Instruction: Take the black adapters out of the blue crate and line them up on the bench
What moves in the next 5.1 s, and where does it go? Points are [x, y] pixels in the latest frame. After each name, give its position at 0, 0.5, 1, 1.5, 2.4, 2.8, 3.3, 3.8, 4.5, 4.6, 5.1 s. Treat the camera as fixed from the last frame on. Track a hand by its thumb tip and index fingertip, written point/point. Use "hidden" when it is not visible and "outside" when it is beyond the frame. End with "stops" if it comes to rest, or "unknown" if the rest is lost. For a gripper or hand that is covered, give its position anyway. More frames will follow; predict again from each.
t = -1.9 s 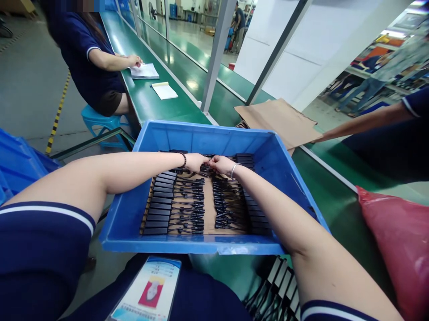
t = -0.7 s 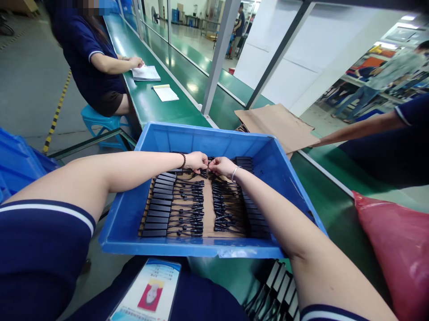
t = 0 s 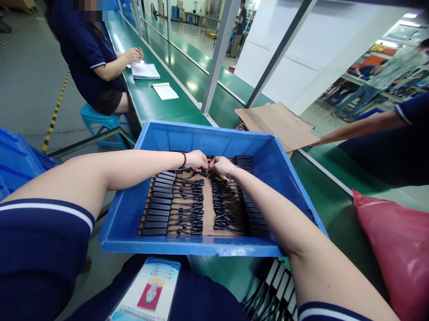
left hand: [209, 168]/[209, 168] [211, 167]/[212, 167] [210, 169]/[209, 168] [193, 180]/[200, 181] [204, 178]/[205, 174] [208, 176]/[205, 171] [208, 175]/[206, 171] [205, 174]/[206, 171] [206, 170]/[206, 166] stops

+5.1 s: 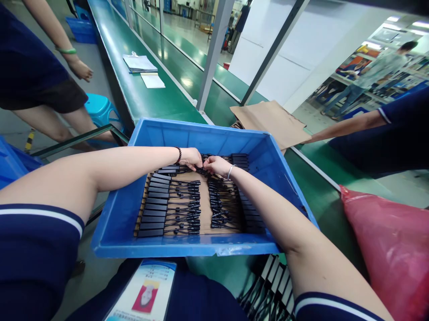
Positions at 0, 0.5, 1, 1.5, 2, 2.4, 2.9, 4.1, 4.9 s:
left hand: [203, 169]/[202, 167] [203, 170]/[204, 167] [196, 176]/[198, 174] [193, 190]/[195, 184] [193, 188]/[201, 186] [195, 183]/[200, 180] [198, 183]/[197, 180] [204, 183]/[200, 180] [199, 179]/[199, 180]
right hand: [205, 169]/[205, 167] [206, 169]/[207, 168] [209, 162]/[211, 166] [206, 163]/[208, 167] [208, 161]/[205, 160] [204, 175]/[203, 177] [200, 180]/[199, 180] [202, 182]/[203, 181] [203, 177]/[203, 177]

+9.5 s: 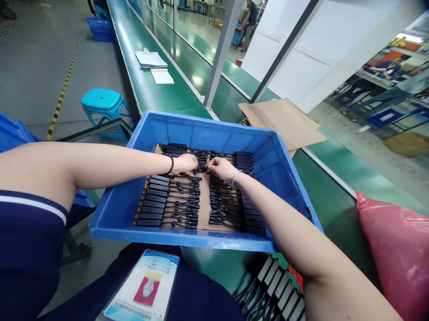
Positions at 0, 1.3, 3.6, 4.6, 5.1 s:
left hand: [199, 170]/[198, 168] [192, 190]/[193, 187] [206, 182]/[200, 180] [187, 194]/[196, 191] [197, 193]/[197, 188]

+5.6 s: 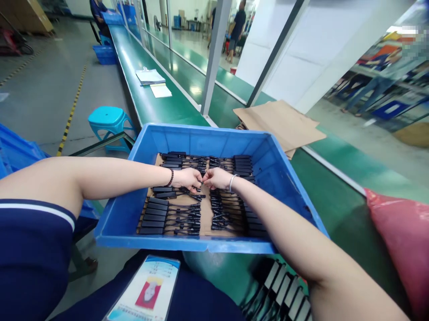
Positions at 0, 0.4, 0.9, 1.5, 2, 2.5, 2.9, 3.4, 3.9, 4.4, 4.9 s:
right hand: [205, 185]/[204, 183] [203, 185]/[204, 184] [203, 185]/[203, 186] [204, 180]/[204, 183] [205, 182]/[205, 183] [208, 185]/[207, 180] [202, 175]/[206, 182] [206, 182]/[205, 178] stops

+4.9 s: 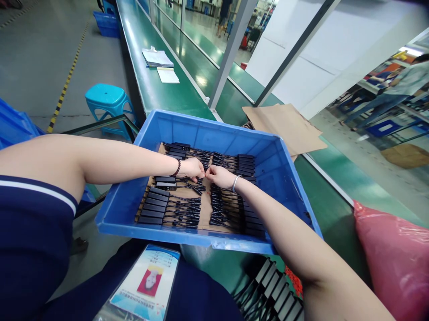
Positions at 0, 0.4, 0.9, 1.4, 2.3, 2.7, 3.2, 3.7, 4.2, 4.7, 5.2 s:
left hand: [205, 178]/[205, 177] [205, 178]/[207, 177] [209, 178]/[208, 175] [214, 171]/[209, 170] [212, 169]/[210, 169] [210, 171]/[208, 170] [189, 199]/[191, 202] [188, 205]/[193, 201] [187, 210]/[188, 207] [190, 207]/[191, 203] [193, 202]/[193, 198]
right hand: [207, 176]/[208, 177] [208, 175]/[209, 178] [209, 175]/[211, 176] [210, 172]/[213, 174] [217, 168]/[217, 171] [217, 169]/[217, 171] [217, 170]/[217, 172] stops

